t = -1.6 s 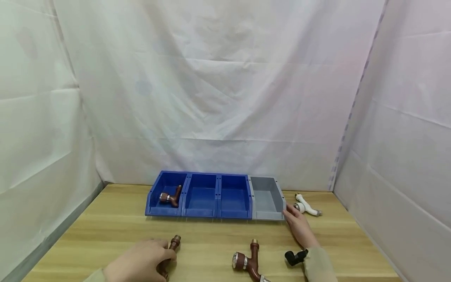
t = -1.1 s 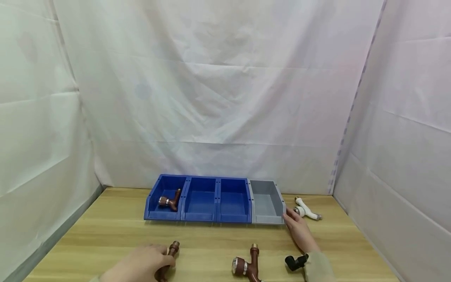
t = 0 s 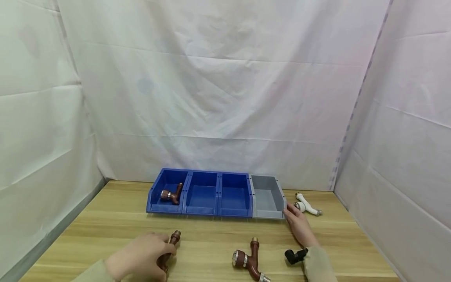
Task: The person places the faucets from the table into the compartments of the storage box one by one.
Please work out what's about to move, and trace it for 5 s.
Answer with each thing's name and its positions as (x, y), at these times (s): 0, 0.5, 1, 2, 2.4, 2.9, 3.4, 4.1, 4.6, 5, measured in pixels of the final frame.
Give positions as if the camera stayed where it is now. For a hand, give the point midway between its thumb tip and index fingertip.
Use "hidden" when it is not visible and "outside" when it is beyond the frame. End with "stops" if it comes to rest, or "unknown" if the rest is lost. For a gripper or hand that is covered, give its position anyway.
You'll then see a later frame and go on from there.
brown faucet with chrome-ringed knob: (165, 255) (168, 253) (169, 252) (173, 246) (174, 244) (179, 240) (180, 238) (183, 234) (184, 230) (184, 228)
left hand: (166, 273) (169, 271) (170, 271) (178, 262) (179, 258) (183, 255) (185, 253) (188, 250) (189, 245) (189, 243)

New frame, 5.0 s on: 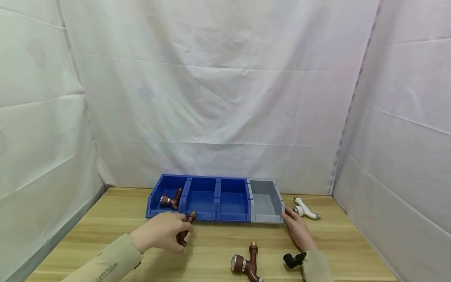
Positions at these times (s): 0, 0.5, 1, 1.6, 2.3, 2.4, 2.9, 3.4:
brown faucet with chrome-ringed knob: (183, 232) (184, 228) (186, 226) (187, 219) (188, 215) (188, 214) (188, 211) (189, 209)
left hand: (188, 247) (189, 242) (193, 240) (192, 232) (193, 228) (193, 228) (194, 225) (196, 223)

